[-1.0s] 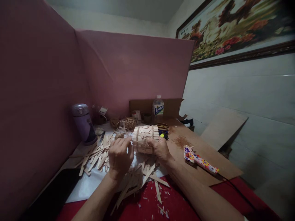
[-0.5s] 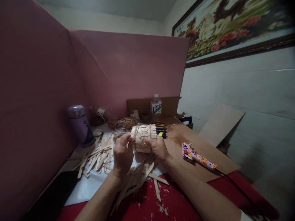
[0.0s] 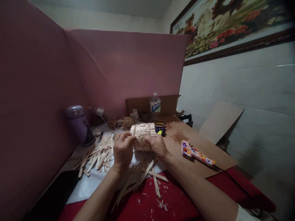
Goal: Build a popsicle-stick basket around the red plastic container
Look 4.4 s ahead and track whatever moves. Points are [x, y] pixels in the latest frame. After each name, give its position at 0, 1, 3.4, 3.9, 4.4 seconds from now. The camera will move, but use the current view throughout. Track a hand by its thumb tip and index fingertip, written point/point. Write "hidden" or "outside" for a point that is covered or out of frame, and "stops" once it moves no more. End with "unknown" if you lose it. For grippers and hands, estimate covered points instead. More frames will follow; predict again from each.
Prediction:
red container covered in popsicle sticks and twine: [143, 136] [143, 137] [160, 123] [165, 126] [172, 130]
left hand: [134, 137]/[136, 139] [132, 135]/[132, 133] [127, 138]/[125, 132] [130, 140]/[129, 134] [128, 140]/[126, 133]
right hand: [144, 137]/[141, 133] [143, 137]/[141, 133] [172, 120]/[168, 118] unknown

